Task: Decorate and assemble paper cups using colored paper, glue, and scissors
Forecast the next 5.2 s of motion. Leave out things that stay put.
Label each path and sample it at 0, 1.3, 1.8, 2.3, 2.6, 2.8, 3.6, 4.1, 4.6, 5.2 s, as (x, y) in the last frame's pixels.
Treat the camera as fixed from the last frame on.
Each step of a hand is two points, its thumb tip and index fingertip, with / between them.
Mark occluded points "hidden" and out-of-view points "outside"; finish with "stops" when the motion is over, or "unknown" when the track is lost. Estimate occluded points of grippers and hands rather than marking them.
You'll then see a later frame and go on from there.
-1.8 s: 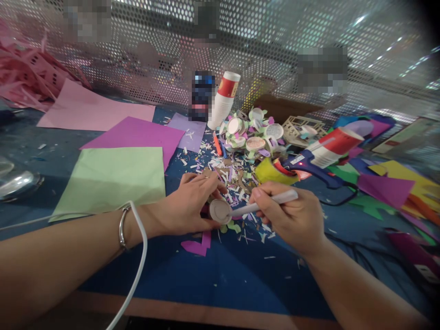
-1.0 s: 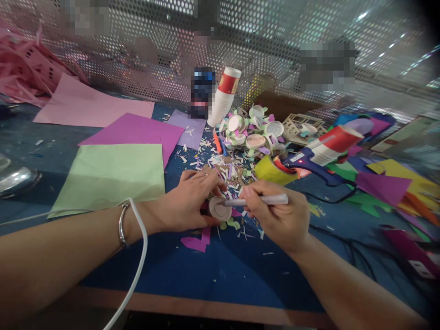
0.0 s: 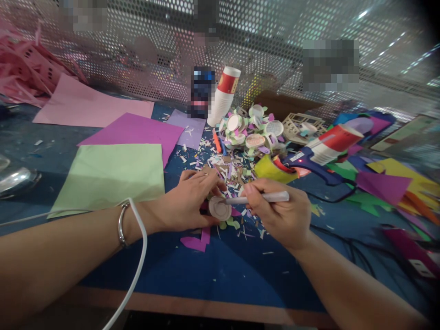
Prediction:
white marker pen: (256, 199) (262, 205) (254, 204) (258, 204) (252, 205) (254, 205) (260, 202) (265, 204) (254, 207) (257, 207)
right hand: (247, 186)/(244, 199) (250, 190)/(252, 208) (245, 191)/(245, 206) (247, 192)/(247, 206) (242, 194)/(243, 207) (244, 193)/(245, 207) (250, 189)/(250, 204) (254, 190)/(255, 207) (245, 194)/(244, 208) (247, 194)/(246, 209)

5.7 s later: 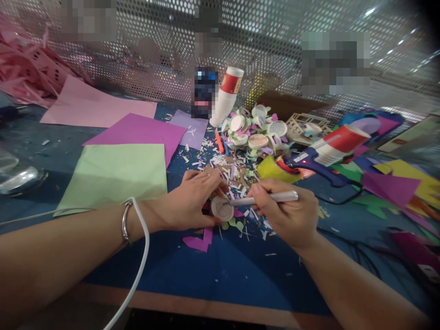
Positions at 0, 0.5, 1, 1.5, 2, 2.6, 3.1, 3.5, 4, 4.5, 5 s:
white marker pen: (263, 199) (260, 209) (265, 199) (263, 207) (268, 204) (268, 202) (269, 202) (269, 206) stops
right hand: (254, 186)/(252, 200) (250, 196)/(248, 210) (258, 184)/(254, 199) (253, 193)/(250, 207) (258, 189)/(255, 205) (259, 187)/(255, 202) (259, 188)/(256, 202) (258, 191)/(257, 206) (259, 191)/(256, 206) (258, 191)/(256, 208) (256, 193)/(254, 209)

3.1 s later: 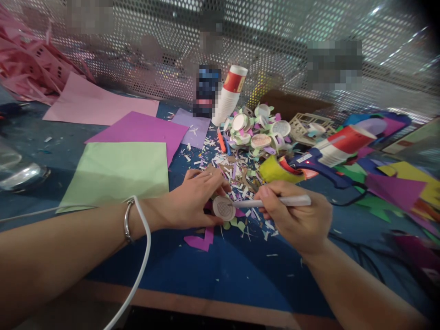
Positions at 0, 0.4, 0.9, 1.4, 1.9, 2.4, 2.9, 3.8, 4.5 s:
white marker pen: (272, 203) (272, 206) (272, 206) (271, 208) (270, 209) (271, 208) (260, 204) (264, 204) (268, 208)
right hand: (262, 188)/(259, 202) (261, 191)/(260, 207) (262, 191)/(259, 207) (261, 191)/(259, 209) (259, 193)/(257, 209) (260, 192)/(257, 206) (251, 193)/(249, 202) (254, 192)/(254, 205) (258, 193)/(260, 209)

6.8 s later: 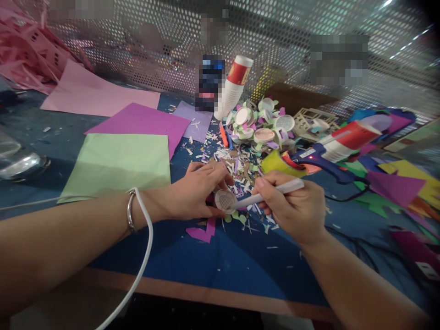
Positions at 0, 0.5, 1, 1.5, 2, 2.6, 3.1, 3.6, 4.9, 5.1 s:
white marker pen: (267, 195) (275, 190) (271, 195) (271, 192) (262, 192) (263, 196) (260, 199) (263, 199) (262, 202) (269, 203)
right hand: (257, 178)/(254, 196) (265, 174)/(261, 193) (260, 178)/(261, 198) (262, 178)/(259, 194) (252, 180)/(252, 194) (252, 184)/(250, 196) (250, 186)/(248, 201) (254, 188)/(252, 202) (252, 190)/(251, 208) (258, 188)/(255, 206)

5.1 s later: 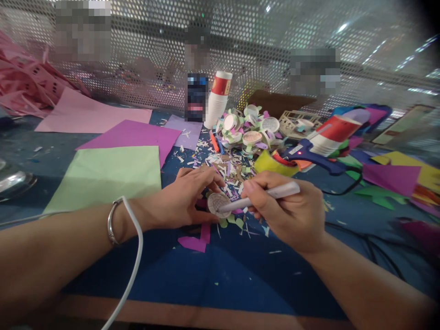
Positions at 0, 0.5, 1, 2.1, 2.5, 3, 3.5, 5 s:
white marker pen: (258, 198) (263, 197) (268, 192) (260, 189) (260, 188) (266, 190) (265, 192) hidden
paper cup base flower: (219, 204) (219, 204) (220, 205) (220, 205) (220, 206) (220, 205) (220, 205) (212, 176)
left hand: (222, 220)/(222, 191) (222, 220)/(224, 191) (220, 219)/(221, 191) (219, 219)/(222, 191) (220, 219)/(222, 191) (220, 217)/(223, 191) (220, 216)/(222, 191) (203, 186)/(218, 164)
right hand: (244, 183)/(245, 204) (249, 181)/(248, 201) (255, 176)/(256, 197) (250, 175)/(250, 194) (247, 176)/(249, 193) (253, 176)/(255, 196) (252, 176)/(258, 198) (242, 184)/(236, 177)

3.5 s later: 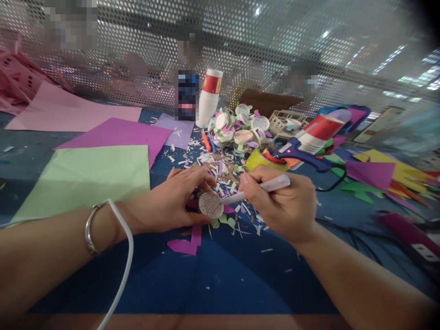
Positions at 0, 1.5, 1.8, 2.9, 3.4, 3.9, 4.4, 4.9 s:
paper cup base flower: (211, 205) (202, 175) (200, 171) (220, 161) (216, 167) (211, 165) (214, 169) (207, 159)
left hand: (211, 217)/(213, 191) (193, 186)/(208, 163) (192, 183)/(202, 158) (201, 174)/(194, 142) (206, 178)/(207, 171) (205, 172)/(205, 169) (207, 175)/(209, 170) (202, 165)/(201, 160)
right hand: (243, 175)/(248, 197) (233, 183)/(228, 176) (229, 193)/(227, 181) (236, 171)/(236, 180) (228, 175)/(231, 186) (232, 172)/(231, 179) (242, 166)/(241, 177) (245, 163)/(244, 171)

